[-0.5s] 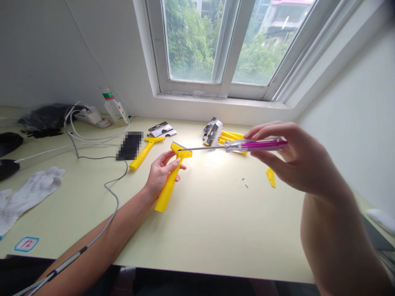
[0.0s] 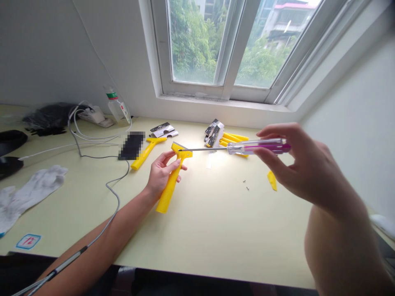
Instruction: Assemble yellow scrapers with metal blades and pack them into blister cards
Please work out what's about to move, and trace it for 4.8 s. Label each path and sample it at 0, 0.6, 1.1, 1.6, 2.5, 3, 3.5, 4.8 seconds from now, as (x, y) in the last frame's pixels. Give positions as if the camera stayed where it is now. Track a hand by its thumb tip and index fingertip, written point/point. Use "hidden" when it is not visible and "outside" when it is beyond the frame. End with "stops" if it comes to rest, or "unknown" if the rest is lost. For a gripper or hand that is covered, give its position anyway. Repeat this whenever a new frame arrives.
screwdriver with clear and purple handle: (236, 148) (238, 145) (237, 140) (236, 142) (235, 146) (241, 142) (238, 143) (241, 160)

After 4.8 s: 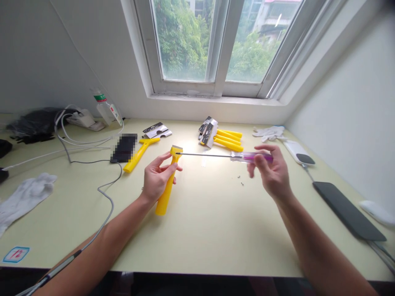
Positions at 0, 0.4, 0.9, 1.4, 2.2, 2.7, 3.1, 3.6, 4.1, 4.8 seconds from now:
screwdriver with clear and purple handle: (231, 156) (228, 155) (227, 156) (227, 158) (213, 173) (204, 190) stops
yellow scraper with metal blade: (170, 180) (169, 181) (168, 181) (168, 181) (165, 177) (160, 171) (151, 165) (145, 160) (161, 157) (170, 160)
black and white packaging card: (155, 129) (155, 129) (155, 129) (155, 129) (155, 129) (155, 129) (152, 130) (184, 147) (187, 175) (185, 176)
left hand: (179, 164)/(175, 155) (180, 163)/(174, 154) (178, 163)/(173, 151) (179, 163)/(174, 152) (166, 158)/(165, 148) (157, 156)/(156, 145) (147, 152)/(146, 143) (141, 144)/(136, 143) (160, 146)/(154, 144) (171, 152)/(164, 149)
right hand: (255, 156)/(256, 148) (249, 159)/(252, 147) (246, 161)/(251, 147) (246, 163)/(251, 148) (226, 186)/(222, 173) (170, 145)/(173, 140) (143, 136)/(154, 121) (182, 161)/(187, 129) (181, 198)/(189, 160) (174, 204)/(185, 154)

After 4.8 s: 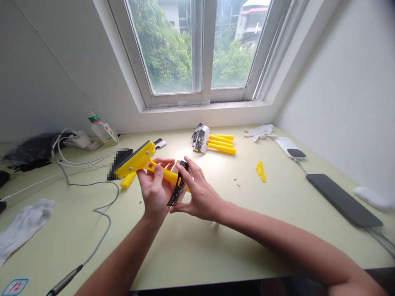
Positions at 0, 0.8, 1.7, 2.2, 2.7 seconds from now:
yellow scraper with metal blade: (162, 172) (167, 168) (195, 181) (235, 151) (221, 149)
black and white packaging card: (179, 185) (174, 186) (183, 167) (215, 132) (199, 144)
left hand: (161, 164)/(155, 162) (164, 160)/(166, 158) (162, 164)/(166, 147) (169, 162)/(177, 160) (180, 168)/(185, 167)
right hand: (171, 215)/(176, 164) (184, 186)/(183, 163) (192, 168)/(195, 155) (217, 129)/(223, 124) (206, 140)/(206, 132)

